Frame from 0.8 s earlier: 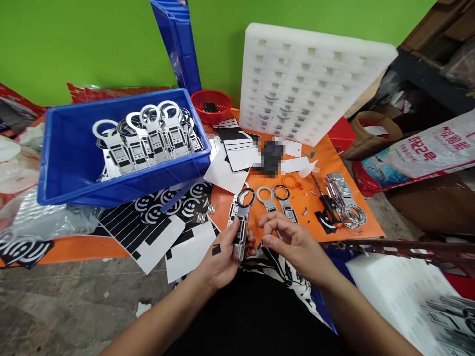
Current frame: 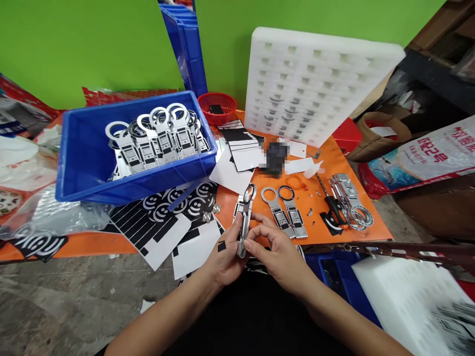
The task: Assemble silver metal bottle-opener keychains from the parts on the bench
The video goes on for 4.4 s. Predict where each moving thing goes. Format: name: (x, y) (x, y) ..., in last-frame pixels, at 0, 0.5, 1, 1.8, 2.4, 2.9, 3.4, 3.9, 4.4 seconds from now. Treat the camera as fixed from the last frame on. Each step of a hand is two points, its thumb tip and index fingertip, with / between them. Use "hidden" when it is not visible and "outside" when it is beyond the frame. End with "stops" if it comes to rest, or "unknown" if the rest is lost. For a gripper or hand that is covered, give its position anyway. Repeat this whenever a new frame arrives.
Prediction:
silver bottle-opener keychain with black ring: (245, 220) (244, 220) (242, 220) (243, 220) (243, 220) (241, 220) (244, 217) (237, 224) (241, 235)
left hand: (249, 218)/(254, 220) (246, 216)/(252, 219) (245, 217)/(250, 215) (249, 221)/(250, 224) (241, 213)/(251, 223) (239, 212)/(249, 227) (238, 214)/(248, 244) (232, 223)/(243, 242) (237, 244)/(243, 245)
right hand: (244, 241)/(249, 248) (243, 240)/(247, 247) (242, 239)/(247, 246) (244, 240)/(247, 246) (244, 242)/(247, 245) (245, 238)/(245, 216) (239, 247)/(240, 217) (235, 235)/(226, 233) (237, 243)/(225, 229)

